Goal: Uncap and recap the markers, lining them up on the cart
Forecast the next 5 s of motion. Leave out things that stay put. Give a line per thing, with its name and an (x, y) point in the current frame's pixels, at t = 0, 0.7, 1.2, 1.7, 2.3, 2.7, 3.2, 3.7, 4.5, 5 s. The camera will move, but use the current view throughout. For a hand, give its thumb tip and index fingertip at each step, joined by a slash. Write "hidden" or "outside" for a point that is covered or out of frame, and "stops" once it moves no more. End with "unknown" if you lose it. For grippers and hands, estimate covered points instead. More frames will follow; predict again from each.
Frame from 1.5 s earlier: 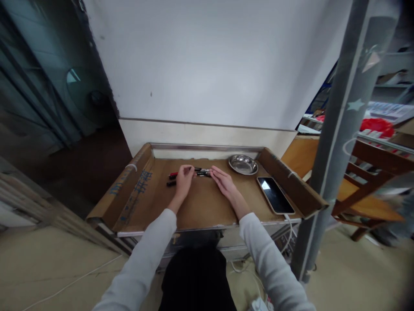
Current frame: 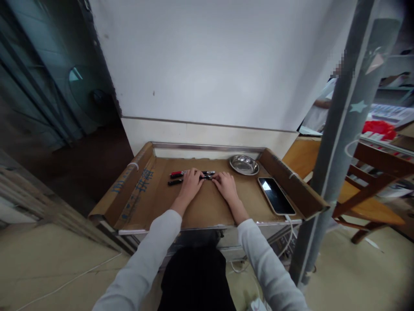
black marker: (177, 177) (177, 177) (177, 177) (177, 177) (177, 177) (177, 177) (180, 176) (198, 174) (206, 180) (195, 185)
black marker: (176, 182) (191, 184) (211, 179) (206, 186) (204, 182) stops
left hand: (203, 180)/(204, 177) (189, 188)/(191, 185) (209, 178)/(209, 171) (201, 186)/(200, 184) (201, 191)/(205, 186) (204, 184)/(205, 180) (180, 179)/(178, 177) (202, 176)/(199, 166) (204, 179)/(205, 171) (191, 179)/(189, 178)
right hand: (214, 179)/(214, 178) (210, 175)/(206, 175) (213, 177)/(211, 176) (218, 183)/(216, 177) (210, 193)/(207, 186) (213, 183)/(208, 181) (211, 184)/(209, 184) (205, 177)/(202, 176) (208, 180)/(207, 177) (218, 184)/(216, 177)

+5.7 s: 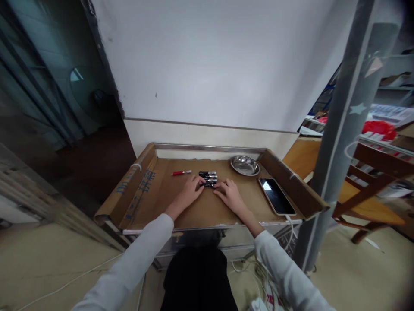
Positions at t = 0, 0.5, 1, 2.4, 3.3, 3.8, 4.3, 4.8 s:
red marker: (182, 173) (182, 173) (184, 172) (210, 190) (210, 187) stops
left hand: (202, 187)/(205, 184) (205, 187)/(206, 187) (186, 177)/(187, 171) (207, 193)/(206, 192) (206, 191)/(207, 189) (186, 182)/(185, 175) (186, 182)/(185, 176) (205, 192)/(205, 190)
right hand: (216, 192)/(215, 188) (216, 186)/(215, 185) (221, 186)/(219, 184) (217, 184)/(216, 177) (213, 189)/(213, 190) (228, 185)/(226, 181) (228, 186)/(226, 183) (220, 189)/(215, 189)

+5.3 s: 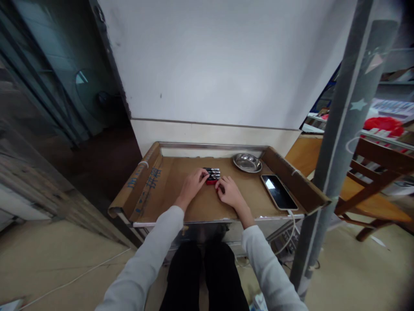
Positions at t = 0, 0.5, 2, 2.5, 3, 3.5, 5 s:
red marker: (211, 182) (213, 182) (213, 184) (211, 177) (212, 176) hidden (188, 174)
left hand: (208, 177)/(208, 174) (210, 178)/(212, 177) (217, 187)/(217, 185) (213, 180)/(215, 178) (213, 180)/(213, 177) (203, 173)/(203, 172) (212, 182)/(212, 179)
right hand: (221, 189)/(217, 189) (223, 181)/(219, 178) (229, 178)/(226, 176) (225, 179)/(222, 175) (226, 178)/(222, 176) (221, 183)/(216, 171) (216, 185)/(214, 184)

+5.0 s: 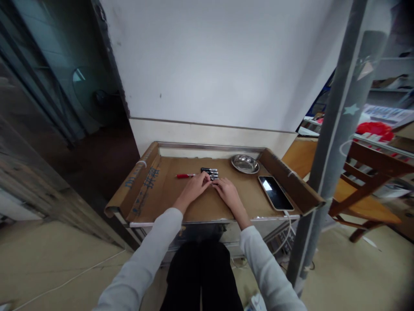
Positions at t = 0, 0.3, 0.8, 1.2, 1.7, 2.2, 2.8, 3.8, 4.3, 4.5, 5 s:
black marker: (212, 181) (209, 186) (209, 183) (196, 178) (189, 175) (185, 176) stops
black marker: (213, 176) (213, 176) (213, 176) (213, 176) (213, 176) (213, 176) (213, 176) (212, 175) (211, 182) (208, 181) (188, 178)
left hand: (210, 182)/(211, 180) (213, 188)/(212, 183) (211, 184)/(212, 182) (198, 180)/(197, 179) (194, 179)/(194, 175) (207, 181)/(208, 179) (210, 182)/(209, 182) (208, 180)/(214, 173) (213, 184)/(213, 181) (211, 182)/(212, 180) (194, 180)/(195, 176)
right hand: (214, 186)/(212, 184) (224, 181)/(223, 181) (219, 183)/(216, 180) (219, 183)/(214, 174) (218, 182)/(218, 181) (219, 183)/(219, 181) (219, 182)/(219, 182) (222, 181)/(221, 180) (220, 182)/(219, 182) (217, 186)/(217, 170) (220, 180)/(215, 175)

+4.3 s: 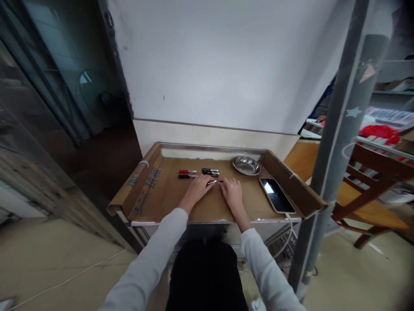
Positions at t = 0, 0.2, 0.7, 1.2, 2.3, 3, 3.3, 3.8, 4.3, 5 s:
black marker: (212, 182) (209, 181) (189, 178) (186, 177) stops
black marker: (211, 173) (211, 173) (211, 173) (212, 173) (213, 173) (213, 175) (214, 174) (212, 180) (194, 181) (186, 179)
left hand: (214, 184)/(214, 182) (212, 183)/(213, 180) (195, 180)/(196, 177) (207, 178)/(209, 178) (210, 179)/(210, 175) (213, 179)/(216, 176) (212, 180)/(215, 173) (213, 181)/(213, 179) (201, 181)/(199, 181) (206, 179)/(208, 175)
right hand: (221, 183)/(220, 183) (217, 186)/(218, 171) (221, 181)/(216, 175) (218, 182)/(218, 180) (220, 179)/(220, 179) (216, 181)/(214, 180) (223, 177)/(222, 178) (221, 179)/(221, 181) (221, 180)/(217, 176) (218, 177)/(217, 173)

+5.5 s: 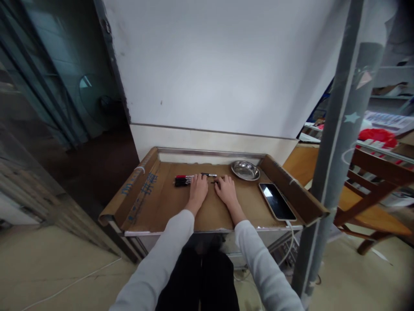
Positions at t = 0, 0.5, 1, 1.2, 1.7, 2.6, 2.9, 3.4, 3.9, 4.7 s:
black marker: (209, 175) (209, 176) (211, 175) (213, 182) (214, 184) (186, 185) (181, 188) (184, 188) (189, 188) (206, 181)
left hand: (206, 181)/(206, 180) (209, 181)/(211, 181) (206, 182)/(214, 174) (213, 184)/(214, 180) (212, 186)/(216, 183) (187, 187)/(191, 185) (198, 192)/(202, 192) (189, 197)/(189, 189) (185, 193)/(185, 189) (206, 174)/(207, 168)
right hand: (217, 184)/(216, 181) (216, 182)/(215, 182) (217, 186)/(216, 185) (221, 186)/(220, 185) (226, 185)/(225, 184) (221, 190)/(221, 183) (218, 194)/(220, 185) (218, 194)/(219, 185) (215, 192)/(212, 189) (209, 185)/(207, 181)

